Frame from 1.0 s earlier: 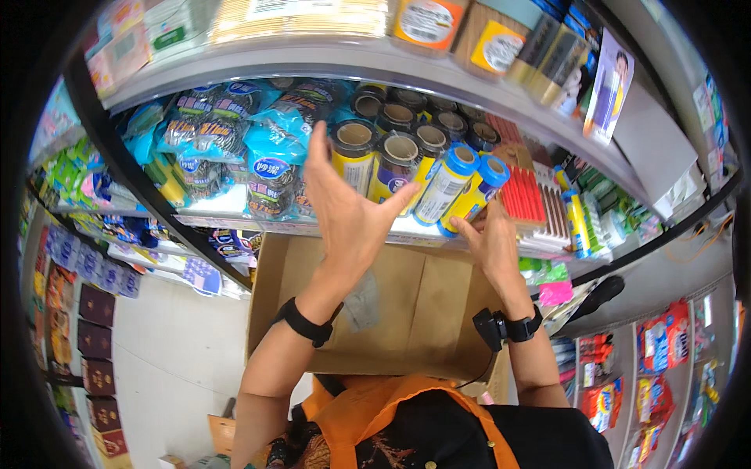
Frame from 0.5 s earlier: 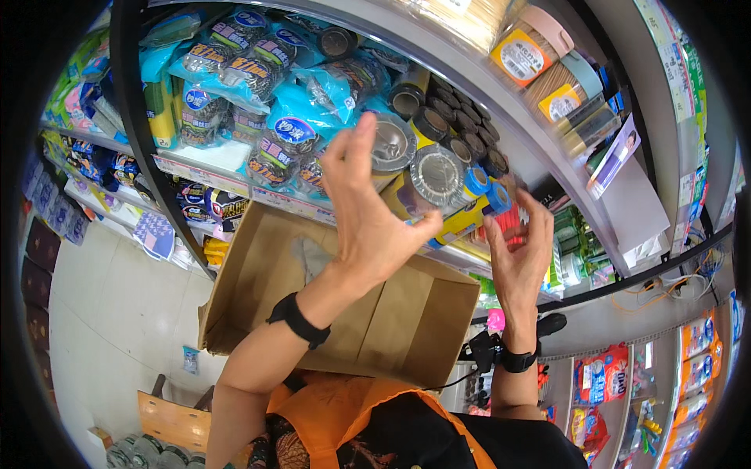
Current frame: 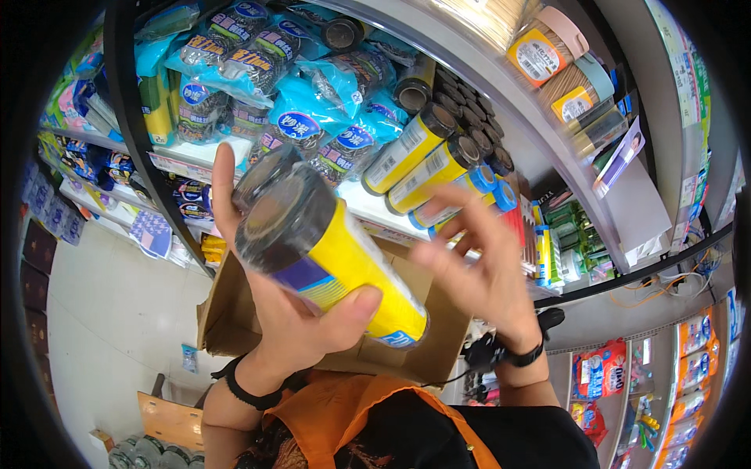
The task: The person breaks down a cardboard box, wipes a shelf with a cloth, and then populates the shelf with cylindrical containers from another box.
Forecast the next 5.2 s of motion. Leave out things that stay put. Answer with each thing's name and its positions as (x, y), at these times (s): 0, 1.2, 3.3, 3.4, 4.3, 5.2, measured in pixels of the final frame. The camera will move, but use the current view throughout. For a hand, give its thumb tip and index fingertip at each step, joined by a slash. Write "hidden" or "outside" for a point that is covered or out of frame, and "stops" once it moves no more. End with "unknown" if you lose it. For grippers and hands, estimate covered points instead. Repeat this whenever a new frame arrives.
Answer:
black bag roll with yellow and white label: (270, 182) (470, 363) hidden hidden hidden hidden
black bag roll with yellow and purple label: (332, 258) (488, 131) (495, 167) (496, 167) hidden hidden
black bag roll with yellow barcode label: (432, 175) (432, 175) (432, 175) (432, 175) (471, 143) (406, 89)
left hand: (365, 291)/(232, 156) (456, 455)/(467, 328) (429, 88)/(421, 61) (431, 90)/(425, 63) (449, 181)/(464, 161) (403, 121)/(373, 76)
right hand: (416, 251)/(436, 183) (517, 133)/(507, 122) (497, 140)/(501, 129) (498, 141)/(503, 129) (493, 136)/(495, 117) (495, 140)/(499, 110)

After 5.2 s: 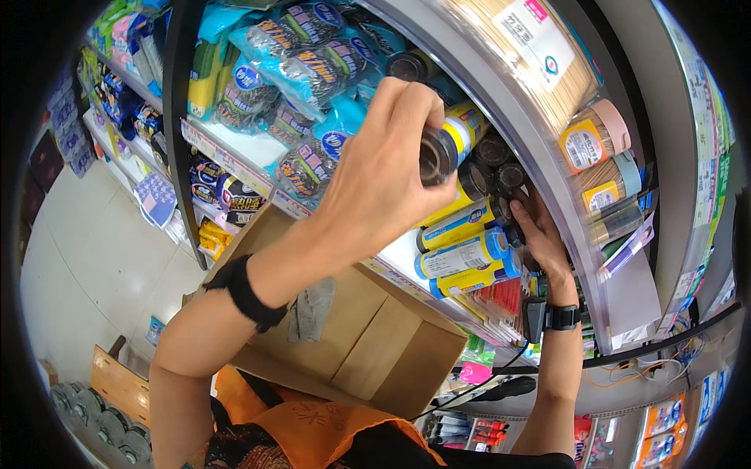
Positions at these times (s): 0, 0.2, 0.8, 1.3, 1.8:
black bag roll with yellow barcode label: (452, 141) (458, 134) (408, 90) (394, 77) hidden
left hand: (445, 173)/(433, 122) (466, 154)/(459, 102) (479, 112)/(426, 76) (475, 132)/(463, 104) (471, 159)/(472, 113)

